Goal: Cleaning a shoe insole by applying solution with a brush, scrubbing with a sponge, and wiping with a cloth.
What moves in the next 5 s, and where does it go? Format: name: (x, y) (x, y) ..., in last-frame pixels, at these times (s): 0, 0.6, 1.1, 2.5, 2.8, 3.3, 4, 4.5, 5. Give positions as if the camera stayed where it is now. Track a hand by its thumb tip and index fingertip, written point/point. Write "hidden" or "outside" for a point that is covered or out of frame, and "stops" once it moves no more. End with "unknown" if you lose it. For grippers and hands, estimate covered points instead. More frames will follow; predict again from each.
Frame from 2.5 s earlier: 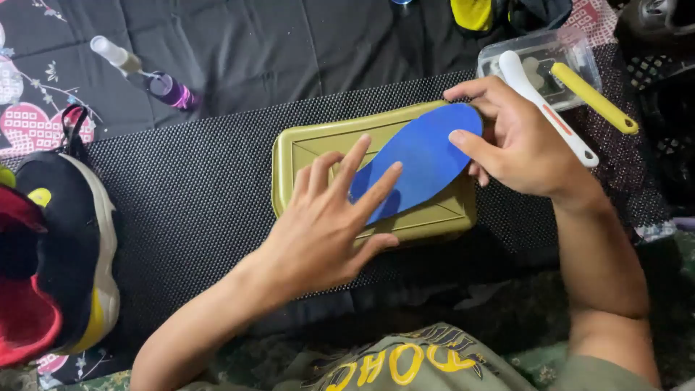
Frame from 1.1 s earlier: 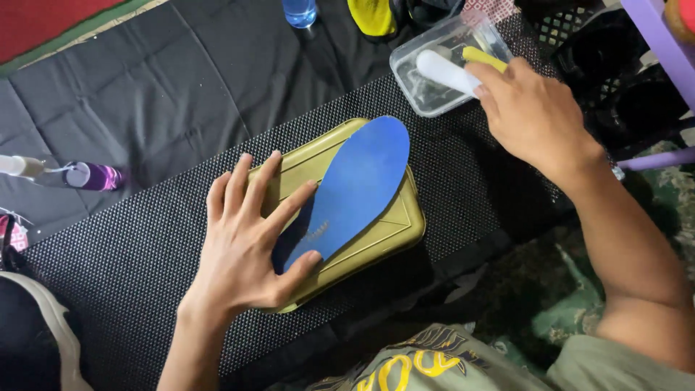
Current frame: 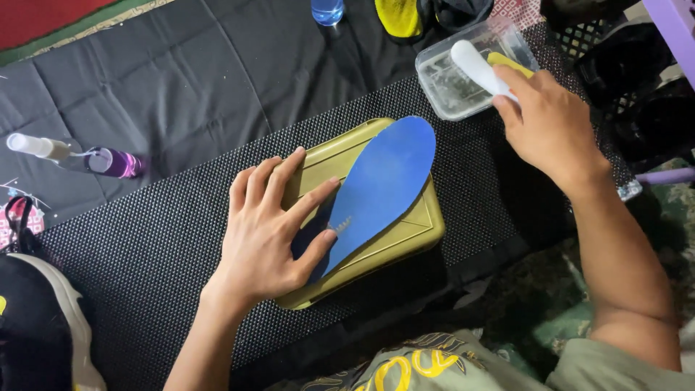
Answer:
white scrub brush: (504, 92) (499, 100) (510, 99) (442, 175) (432, 189) (440, 131) (397, 147) (423, 113) (460, 80)
left hand: (334, 232)/(337, 181) (334, 231)/(343, 181) (333, 231)/(346, 187) (329, 233)/(335, 193) (333, 237)/(310, 184) (333, 235)/(314, 182) stops
right hand: (501, 105)/(497, 70) (498, 109)/(491, 75) (509, 97)/(498, 69) (456, 176)/(426, 156) (410, 180)/(430, 181) (411, 138)/(440, 133) (370, 143)/(403, 142) (387, 130)/(425, 113) (423, 94)/(470, 87)

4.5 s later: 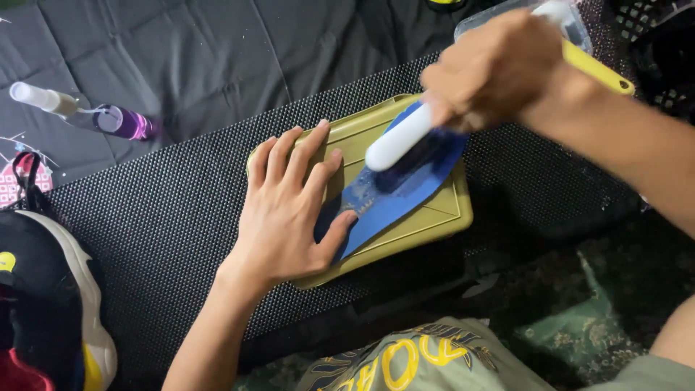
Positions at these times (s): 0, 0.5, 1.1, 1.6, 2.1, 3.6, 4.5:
blue shoe insole: (390, 180) (392, 181) (391, 180) (392, 181) (378, 190) stops
white scrub brush: (465, 89) (508, 53) (514, 51) (508, 55) (497, 80) (509, 93) (465, 148)
left hand: (354, 216)/(338, 158) (354, 216)/(337, 160) (354, 216)/(337, 158) (353, 215)/(340, 160) (330, 220)/(340, 160) (341, 217)/(363, 175) (337, 216)/(361, 175)
right hand: (419, 107)/(461, 90) (462, 68)/(513, 64) (482, 44)/(521, 52) (464, 56)/(504, 64) (465, 67)/(505, 85) (476, 96)/(515, 98) (421, 171)/(458, 148)

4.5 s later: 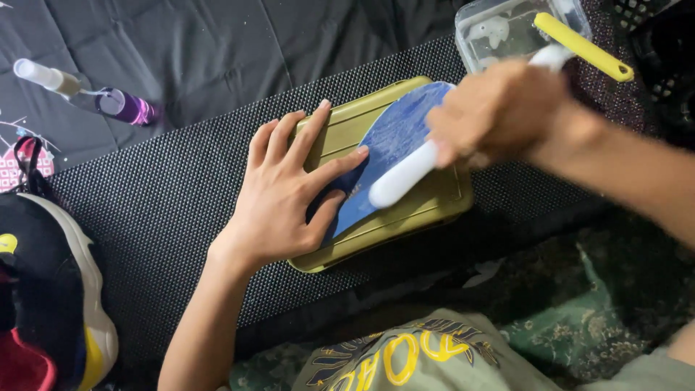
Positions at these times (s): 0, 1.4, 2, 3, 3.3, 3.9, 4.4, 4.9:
white scrub brush: (467, 128) (452, 141) (485, 116) (462, 135) (492, 88) (496, 70) (484, 79) (452, 92)
left hand: (340, 195)/(364, 154) (340, 197)/(363, 156) (339, 198)/(362, 156) (343, 196)/(349, 124) (344, 200)/(337, 117) (346, 199)/(334, 120) (344, 199)/(348, 133) (344, 200)/(363, 159)
right hand: (423, 151)/(459, 129) (414, 173)/(449, 143) (450, 123)/(477, 117) (436, 129)/(463, 136) (450, 112)/(501, 92) (464, 60)/(501, 67) (455, 75)/(483, 82) (421, 80)/(459, 93)

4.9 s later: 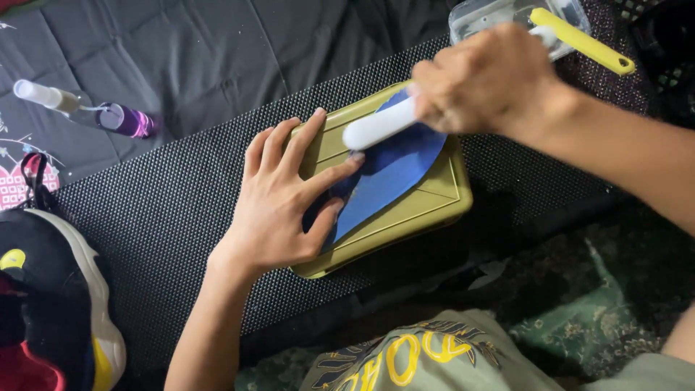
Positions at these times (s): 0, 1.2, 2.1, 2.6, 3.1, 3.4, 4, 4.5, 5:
white scrub brush: (447, 91) (447, 135) (459, 147) (377, 196) (433, 155) (413, 166) (439, 144) (392, 158) (341, 181)
left hand: (340, 204)/(358, 162) (339, 204)/(359, 161) (308, 212)/(337, 151) (299, 209)/(301, 162) (270, 276)/(290, 263) (385, 278)/(401, 233) (385, 275)/(394, 227) (396, 280)/(401, 225) (395, 279)/(404, 229)
right hand: (415, 80)/(454, 92) (408, 139)/(444, 133) (429, 138)/(462, 145) (348, 196)/(378, 197) (399, 144)/(439, 157) (380, 160)/(413, 163) (408, 135)/(445, 146) (365, 158)/(391, 157) (313, 180)/(342, 177)

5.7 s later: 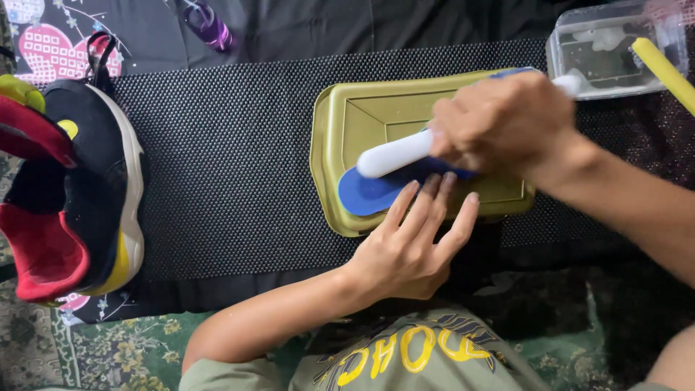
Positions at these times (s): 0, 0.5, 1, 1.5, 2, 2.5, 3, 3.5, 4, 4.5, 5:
blue shoe insole: (442, 144) (441, 146) (440, 143) (440, 144) (441, 144) (445, 143) (445, 143) (435, 147) (439, 146) (429, 158) (444, 149)
white scrub brush: (467, 127) (565, 96) (444, 139) (497, 122) (569, 105) (511, 129) (506, 129) (505, 125) (453, 150) (519, 114) (602, 85)
left hand: (442, 249)/(476, 198) (450, 243)/(475, 196) (456, 228)/(466, 189) (460, 214)/(458, 197) (468, 224)/(459, 196) (370, 164)/(381, 139) (348, 147)/(339, 148) (365, 190)/(338, 109) (367, 194)/(302, 107) (357, 206)/(389, 172) (371, 205)/(391, 171)
right hand: (440, 116)/(466, 128) (529, 87)/(564, 98) (418, 130)/(443, 136) (462, 111)/(493, 123) (537, 88)/(575, 100) (487, 110)/(517, 132) (484, 109)/(513, 133) (478, 109)/(509, 130) (426, 142)/(453, 145) (480, 103)/(516, 117) (573, 66)/(609, 92)

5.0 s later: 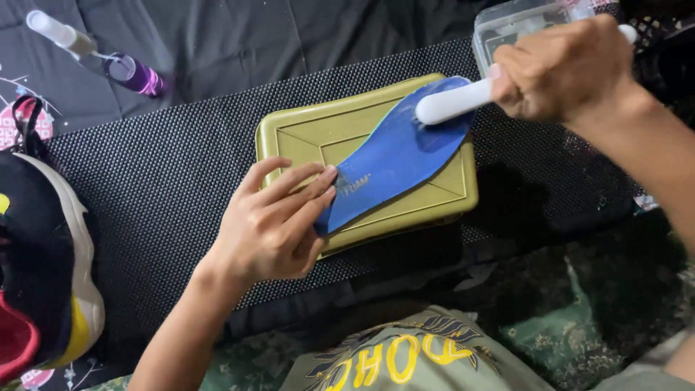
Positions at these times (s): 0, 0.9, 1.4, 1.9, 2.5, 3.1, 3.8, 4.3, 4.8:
blue shoe insole: (386, 161) (383, 166) (389, 164) (389, 163) (385, 161) (381, 163) (381, 163) (371, 161) (387, 156)
white scrub brush: (525, 76) (471, 105) (536, 84) (504, 123) (444, 164) (401, 182) (406, 180) (366, 189) (364, 173)
left hand: (321, 228)/(333, 192) (307, 220)/(325, 202) (311, 221)/(328, 203) (310, 222)/(329, 201) (288, 213)/(323, 196) (279, 210)/(319, 194) (278, 213)/(318, 195) (249, 222)/(308, 190) (340, 274)/(329, 242)
right hand: (494, 62)/(533, 81) (442, 102)/(460, 107) (506, 76)/(544, 87) (472, 123)/(503, 121) (416, 156)/(447, 164) (369, 179)/(401, 182) (375, 178)/(408, 180) (339, 183)/(369, 187) (336, 167)/(365, 172)

